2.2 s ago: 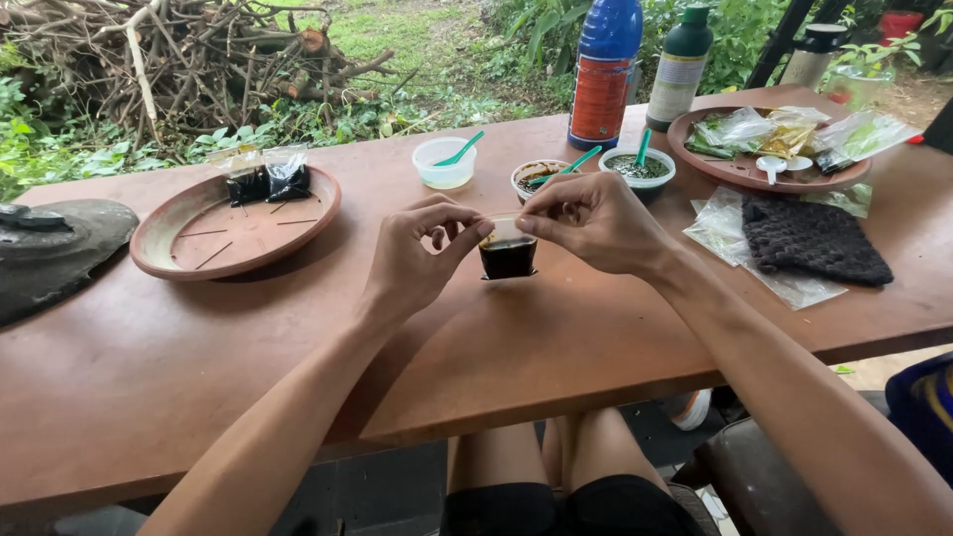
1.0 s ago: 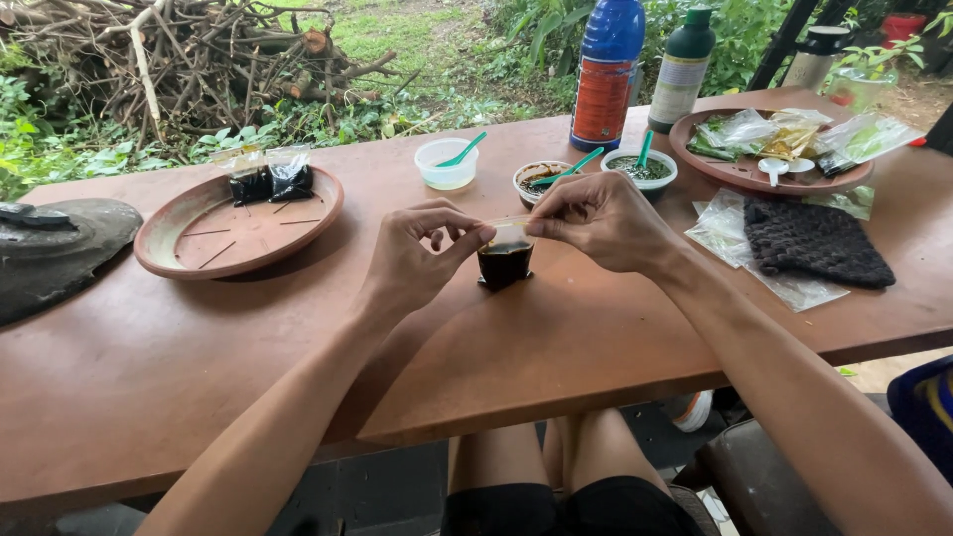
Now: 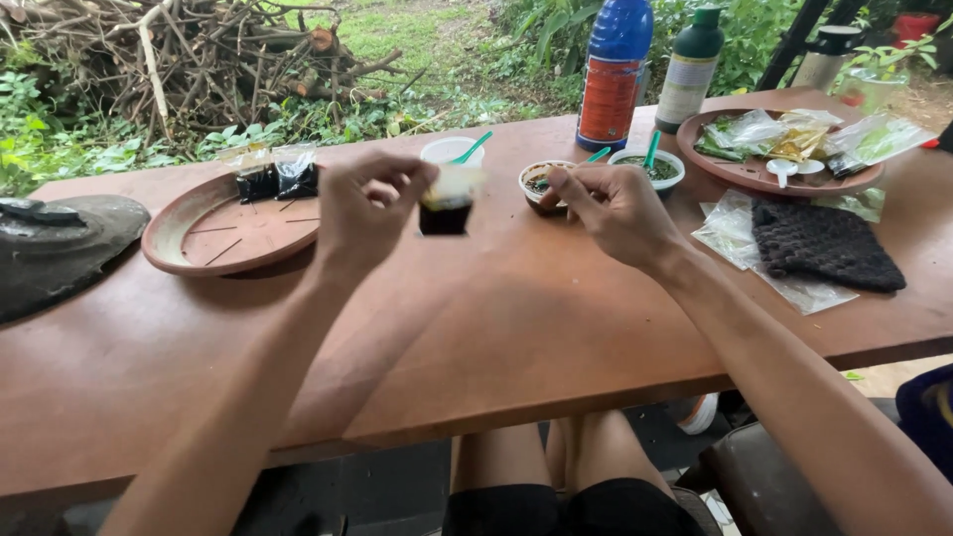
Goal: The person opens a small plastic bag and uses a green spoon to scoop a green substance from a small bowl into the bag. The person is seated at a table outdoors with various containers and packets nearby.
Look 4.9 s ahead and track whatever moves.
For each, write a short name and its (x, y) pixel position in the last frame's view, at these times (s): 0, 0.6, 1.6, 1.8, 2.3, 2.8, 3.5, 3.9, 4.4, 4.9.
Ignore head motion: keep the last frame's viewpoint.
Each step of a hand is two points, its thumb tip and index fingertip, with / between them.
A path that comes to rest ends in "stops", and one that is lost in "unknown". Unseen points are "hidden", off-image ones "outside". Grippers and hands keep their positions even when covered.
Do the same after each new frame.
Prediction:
small plastic bag of dark liquid: (445, 203) (285, 133) (236, 184) stops
small clear plastic bag with green traces: (852, 204) (852, 204) (852, 204) (852, 204) (852, 204) (852, 204) (852, 204) (852, 204) (853, 206) (946, 197)
left hand: (433, 173)/(429, 167) (271, 97)/(263, 89) (203, 159)/(202, 164) (214, 168)/(208, 166) (195, 175)/(174, 156) (293, 133)/(282, 130) (509, 235)/(489, 216) (495, 225)/(483, 204) (494, 228)/(480, 211) (503, 231)/(488, 217)
right hand: (551, 175)/(548, 207) (537, 197)/(540, 219) (523, 222)/(528, 232) (521, 223)/(531, 232) (516, 229)/(522, 236) (526, 247)/(523, 245) (731, 174)/(737, 170) (865, 231)/(870, 211) (889, 225)/(884, 230) outside

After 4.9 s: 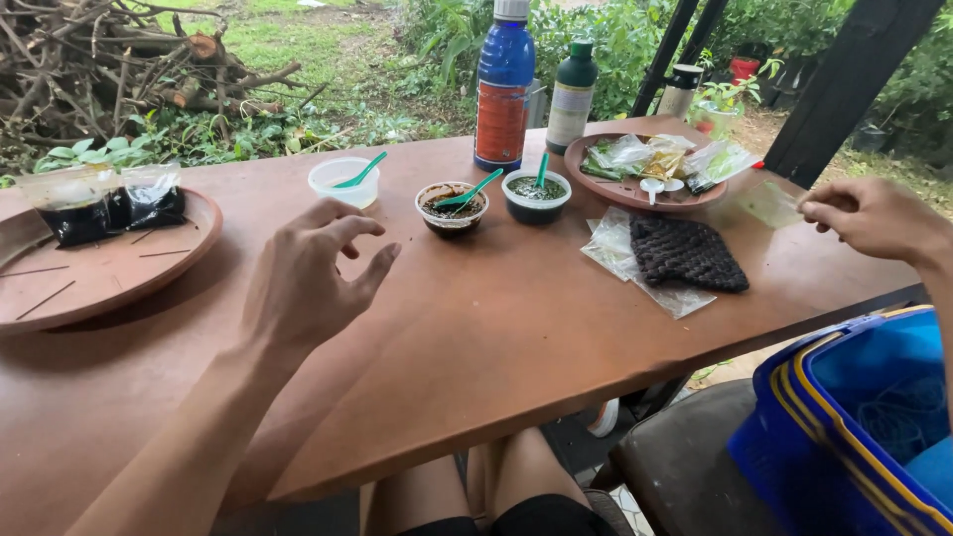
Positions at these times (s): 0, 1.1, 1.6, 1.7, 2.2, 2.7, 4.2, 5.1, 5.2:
small clear plastic bag with green traces: (770, 205) (450, 232) (407, 226) (407, 229) (408, 220) stops
left hand: (397, 250)/(381, 236) (429, 197)/(412, 203) (404, 210)/(376, 222) (398, 214)/(374, 219) (406, 216)/(376, 211) (415, 214)/(383, 208) (408, 220)/(381, 198) (408, 230)/(384, 195) (409, 230)/(385, 196)
right hand: (805, 206)/(799, 215) (450, 214)/(453, 214) (416, 233)/(410, 227) (417, 234)/(412, 228) (414, 242)/(408, 231) (415, 237)/(413, 228) (417, 241)/(410, 228) (432, 233)/(419, 223) (432, 233)/(420, 224)

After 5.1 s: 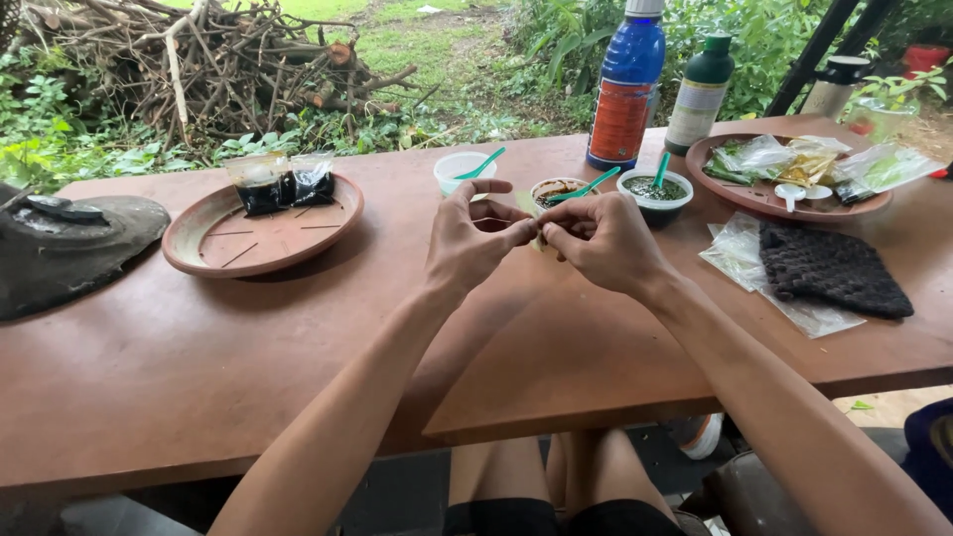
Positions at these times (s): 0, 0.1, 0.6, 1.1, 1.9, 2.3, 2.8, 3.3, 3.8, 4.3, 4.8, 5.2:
left hand: (531, 223)/(510, 190) (532, 224)/(511, 191) (527, 223)/(509, 189) (530, 224)/(509, 189) (533, 226)/(513, 190) (539, 236)/(521, 198) (533, 231)/(510, 198) (523, 215)/(506, 178) (547, 243)/(548, 161) (539, 262)/(534, 154) (516, 259)/(505, 159) (493, 216)/(460, 168)
right hand: (550, 229)/(539, 219) (551, 228)/(539, 219) (551, 228)/(538, 218) (544, 230)/(537, 220) (546, 228)/(541, 224) (550, 238)/(548, 239) (558, 225)/(557, 233) (562, 206)/(559, 216) (555, 218)/(555, 223) (559, 221)/(556, 220) (566, 213)/(561, 214) (573, 209)/(568, 208)

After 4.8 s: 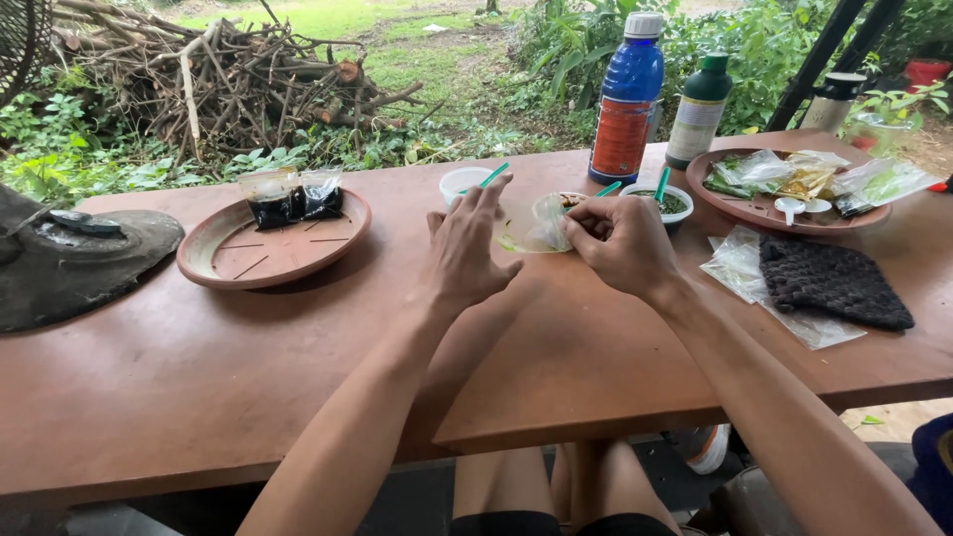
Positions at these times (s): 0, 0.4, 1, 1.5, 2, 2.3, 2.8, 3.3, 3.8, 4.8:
left hand: (519, 269)/(508, 173) (497, 228)/(464, 181) (498, 230)/(467, 183) (488, 229)/(462, 182) (492, 231)/(458, 177) (495, 234)/(455, 178) (569, 271)/(544, 156) (562, 263)/(543, 161) (564, 250)/(544, 158) (547, 253)/(537, 165)
right hand: (568, 225)/(563, 226) (575, 221)/(569, 220) (575, 222)/(569, 222) (573, 226)/(570, 231) (572, 226)/(567, 232) (571, 224)/(564, 232) (562, 234)/(563, 234) (559, 235)/(560, 234) (566, 225)/(562, 223) (546, 239)/(541, 226)

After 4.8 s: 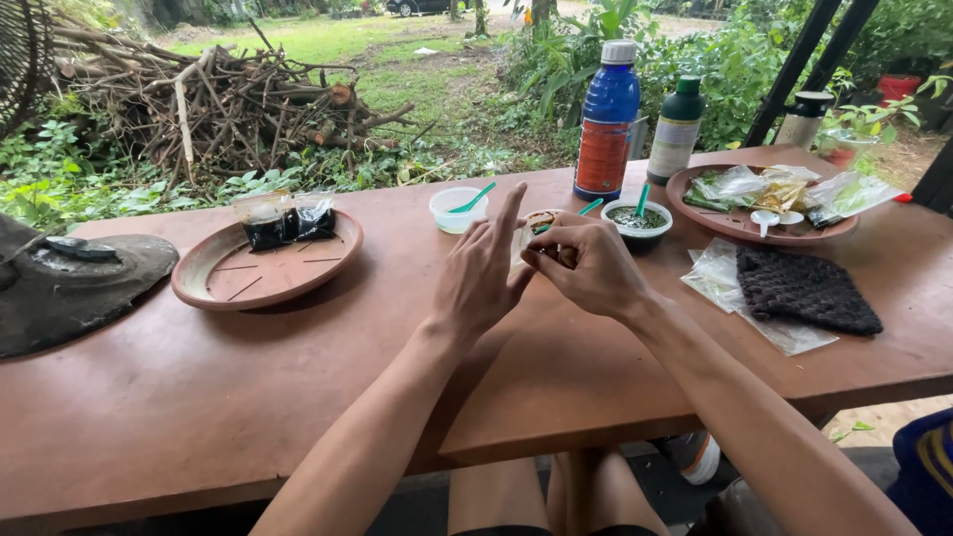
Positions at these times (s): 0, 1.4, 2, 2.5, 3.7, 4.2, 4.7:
small clear plastic bag with green traces: (520, 246) (497, 234) (503, 237) (508, 240) (508, 239) (502, 241) (498, 244)
left hand: (531, 268)/(519, 185) (505, 218)/(434, 181) (504, 214)/(429, 173) (498, 208)/(423, 172) (504, 208)/(418, 175) (498, 206)/(410, 171) (492, 206)/(409, 175)
right hand: (530, 255)/(524, 242) (524, 266)/(517, 260) (532, 263)/(529, 260) (510, 276)/(529, 275) (512, 277)/(524, 282) (506, 277)/(521, 265) (512, 270)/(517, 257)

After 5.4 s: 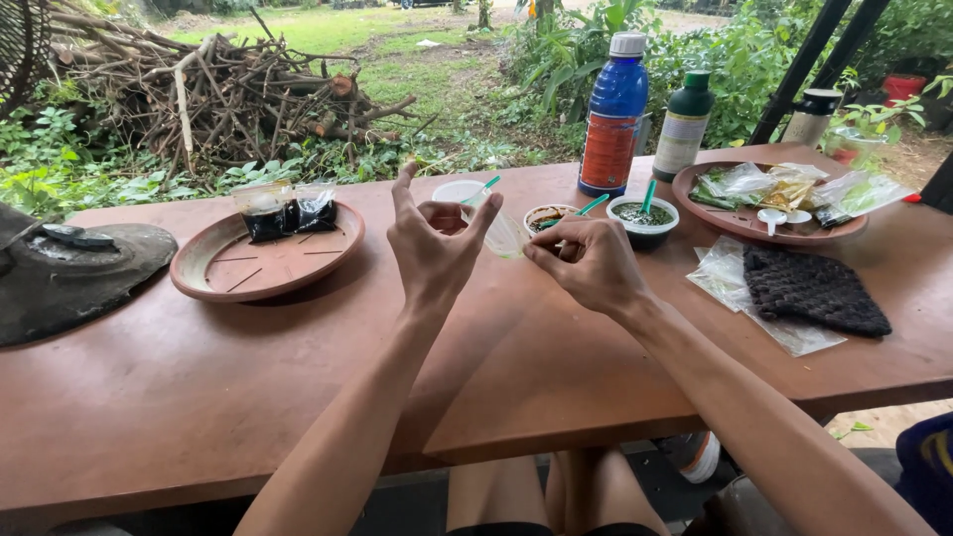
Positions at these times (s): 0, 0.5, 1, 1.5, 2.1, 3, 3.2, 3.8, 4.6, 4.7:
small clear plastic bag with green traces: (500, 234) (502, 238) (519, 243) (517, 243) (525, 242) (514, 246) (517, 246) (516, 252) stops
left hand: (497, 199)/(414, 167) (502, 206)/(416, 161) (542, 244)/(464, 166) (538, 236)/(506, 244) (546, 236)/(503, 207) (539, 235)/(505, 210) (539, 237)/(507, 212) (540, 241)/(507, 212) (552, 264)/(526, 218) (553, 265)/(526, 219)
right hand: (529, 253)/(527, 243) (528, 260)/(530, 239) (538, 243)/(532, 241) (538, 243)/(530, 241) (542, 245)/(535, 246) (545, 239)/(538, 236) (570, 214)/(553, 222) (642, 185)/(689, 152) (610, 231)/(672, 168) (612, 231)/(674, 169)

